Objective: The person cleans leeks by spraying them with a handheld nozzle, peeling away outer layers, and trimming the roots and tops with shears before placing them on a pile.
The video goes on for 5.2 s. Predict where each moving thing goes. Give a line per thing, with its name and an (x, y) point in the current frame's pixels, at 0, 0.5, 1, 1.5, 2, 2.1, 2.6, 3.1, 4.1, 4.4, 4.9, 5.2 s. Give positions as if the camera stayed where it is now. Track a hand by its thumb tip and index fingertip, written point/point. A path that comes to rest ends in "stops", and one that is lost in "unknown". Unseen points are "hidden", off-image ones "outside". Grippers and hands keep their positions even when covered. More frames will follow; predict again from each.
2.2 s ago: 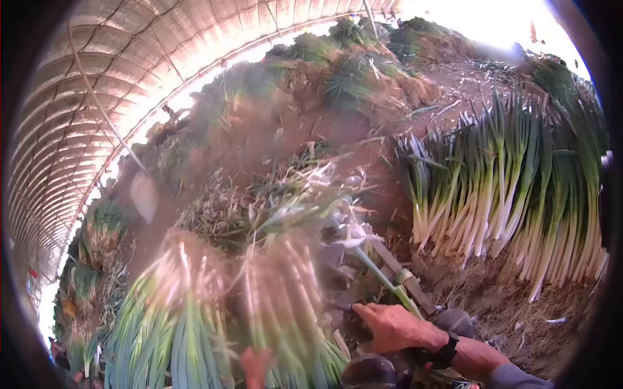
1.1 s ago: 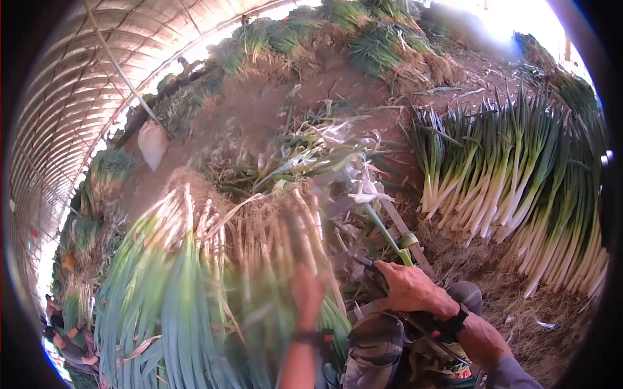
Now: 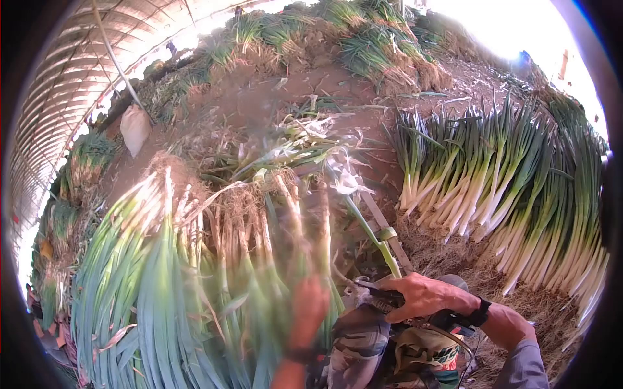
black spray nozzle with hose: (386, 295) (382, 297) (382, 294) (367, 271) (346, 243) (344, 237) (350, 232) (396, 284) (377, 286) (356, 265) (338, 234) (352, 258)
leek: (324, 272) (325, 270) (329, 268) (329, 269) (329, 259) (329, 257) (329, 254) (328, 257) (326, 255) (326, 262) (320, 254) (333, 265)
long bent leek leaf: hidden hidden hidden hidden hidden hidden hidden hidden hidden (223, 180) (251, 184) (251, 184)
left hand: (328, 291)/(317, 281) (331, 287)/(318, 279) (335, 286)/(322, 279) (336, 282)/(325, 280) (338, 280)/(325, 280) (338, 281)/(325, 280) (338, 276)/(325, 276) (331, 272)/(324, 262) (311, 268)/(311, 255) (257, 197)/(258, 184) (334, 275)/(320, 267) (331, 277)/(324, 266)
right hand: (390, 317)/(386, 293) (386, 321)/(374, 290) (385, 320)/(384, 296) (369, 295)/(380, 273) (353, 262)/(364, 246) (351, 255)/(361, 240) (357, 252)/(367, 239) (404, 313)/(398, 281) (385, 303)/(386, 289) (366, 289)/(372, 267) (347, 252)/(351, 232) (366, 282)/(369, 259)

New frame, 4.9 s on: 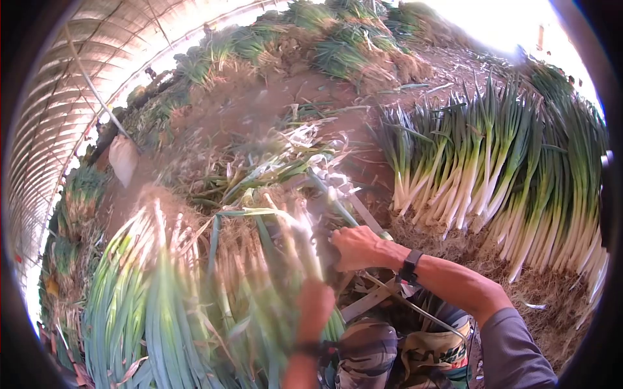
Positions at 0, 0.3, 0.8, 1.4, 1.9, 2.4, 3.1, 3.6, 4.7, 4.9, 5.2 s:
black spray nozzle with hose: (329, 250) (346, 274) (341, 291) (344, 292) (328, 270) (306, 242) (355, 279) (343, 301) (335, 304) (334, 300) (333, 298)
leek: (293, 261) (300, 272) (299, 269) (300, 270) (303, 271) (299, 267) (301, 272) (304, 279) stops
left hand: (333, 289)/(317, 282) (329, 292)/(321, 281) (308, 282)/(298, 277) (311, 280)/(300, 275) (316, 287)/(305, 278) (317, 286)/(306, 278) (315, 283)/(308, 280) (308, 304)/(299, 297) (299, 277)/(297, 281) (278, 232)/(279, 234) (234, 227)/(228, 219)
right hand: (341, 267)/(342, 245) (362, 296)/(363, 271) (357, 312)/(356, 288) (358, 312)/(358, 288) (342, 287)/(340, 264) (320, 256)/(321, 240) (369, 309)/(368, 275) (353, 321)/(350, 296) (352, 328)/(350, 304) (346, 321)/(346, 299) (343, 315)/(335, 298)

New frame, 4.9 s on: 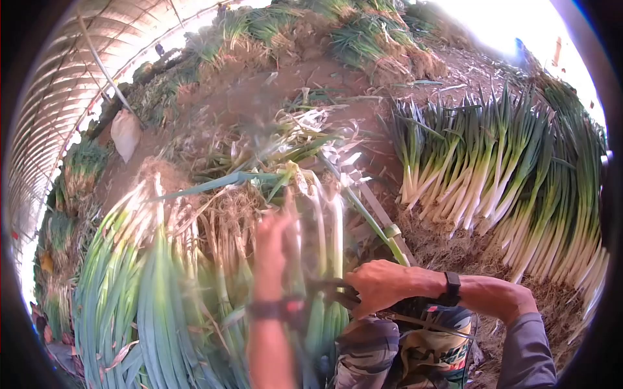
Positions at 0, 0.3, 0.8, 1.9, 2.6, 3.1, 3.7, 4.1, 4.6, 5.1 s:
black spray nozzle with hose: (344, 292) (343, 290) (332, 293) (304, 232) (341, 265) (326, 268) (307, 285) (302, 283) (280, 253) (338, 288)
leek: (297, 261) (297, 261) (293, 272) (291, 262) (298, 266) (304, 283) (284, 285) stops
leek: hidden hidden (263, 270) (263, 270) (263, 270) (263, 270) (269, 283) stops
left hand: (289, 215)/(289, 217) (242, 206)/(234, 197) (296, 300)/(286, 288) (300, 288)/(291, 286) (306, 283)/(300, 280) (308, 294)/(298, 284) (290, 292)/(277, 292) (294, 292)/(282, 293) (291, 296)/(279, 294) (293, 302)/(285, 301)
right hand: (356, 315)/(356, 292) (353, 308)/(345, 290) (349, 317)/(350, 298) (318, 244)/(327, 238) (358, 291)/(355, 264) (333, 280)/(318, 255) (322, 307)/(324, 285) (320, 304)/(319, 283) (290, 268)/(285, 248) (353, 317)/(338, 282)

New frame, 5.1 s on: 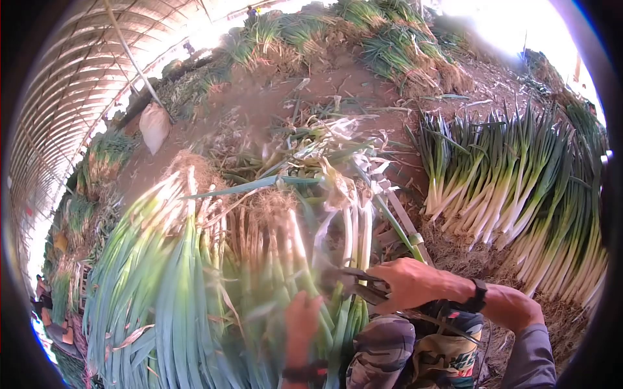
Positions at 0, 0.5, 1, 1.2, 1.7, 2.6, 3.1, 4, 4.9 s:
black spray nozzle with hose: (366, 285) (368, 302) (364, 313) (362, 315) (361, 322) (349, 308) (339, 281) (336, 279) (328, 314)
left hand: (317, 300)/(309, 298) (322, 298)/(322, 288) (326, 297)/(313, 294) (327, 299)/(314, 296) (320, 312)/(305, 293) (320, 303)/(311, 298) (319, 304)/(310, 299) (308, 292)/(308, 293) (296, 306)/(280, 298)
right hand: (378, 313)/(366, 280) (383, 330)/(374, 294) (381, 337)/(376, 312) (378, 340)/(374, 316) (386, 337)/(365, 320) (367, 333)/(371, 306) (352, 301)/(347, 279) (348, 298)/(348, 278) (342, 322)/(329, 315)

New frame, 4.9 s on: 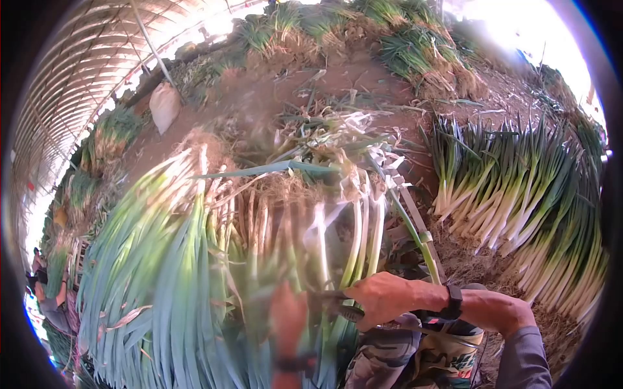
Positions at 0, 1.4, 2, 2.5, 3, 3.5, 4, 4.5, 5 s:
black spray nozzle with hose: (341, 304) (306, 242) (314, 256) (338, 289) (346, 304) (339, 302) (335, 304) (335, 306) (333, 297)
leek: (292, 267) (290, 262) (282, 262) (277, 267) (262, 271) stops
left hand: (304, 294)/(287, 285) (288, 292)/(287, 283) (283, 286)/(276, 268) (277, 296)/(269, 282) (304, 301)/(290, 288) (324, 318)/(324, 311) (241, 317)/(232, 306) (329, 307)/(325, 298) (321, 308)/(321, 306)
right hand: (355, 313)/(341, 305) (323, 259)/(328, 252) (326, 271)/(320, 260) (355, 313)/(354, 285) (367, 326)/(368, 302) (358, 327)/(360, 302) (347, 324)/(344, 303) (350, 331)/(356, 308) (351, 321)/(357, 301)

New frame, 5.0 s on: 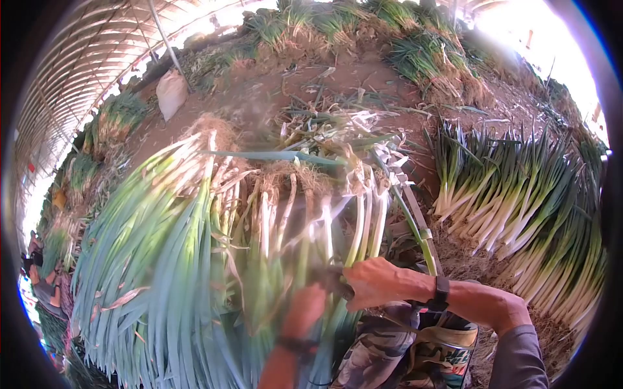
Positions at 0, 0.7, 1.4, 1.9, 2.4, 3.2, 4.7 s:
black spray nozzle with hose: (337, 283) (326, 257) (320, 236) (340, 272) (341, 272) (360, 275) hidden
leek: (375, 253) (375, 253) (375, 253) (375, 253) (375, 253) (375, 253) (397, 253)
leek: (329, 261) (329, 261) (329, 261) (329, 261) (329, 261) (329, 261) (334, 241)
leek: (265, 259) (265, 259) (265, 259) (265, 259) (265, 259) (292, 261) (308, 236)
leek: (302, 265) (303, 258) (305, 256) (303, 255) (306, 263) (303, 262) (316, 237)
left hand: (321, 297)/(321, 296) (307, 280)/(298, 270) (310, 278)/(299, 271) (308, 269)/(299, 272) (300, 283)/(286, 274) (293, 278)/(287, 271) (326, 256)/(315, 263)
right hand: (353, 307)/(359, 289) (344, 279)/(349, 265) (331, 255)/(333, 242) (357, 298)/(352, 280) (356, 296)/(360, 272) (374, 299)/(374, 273) (374, 248)/(384, 243)

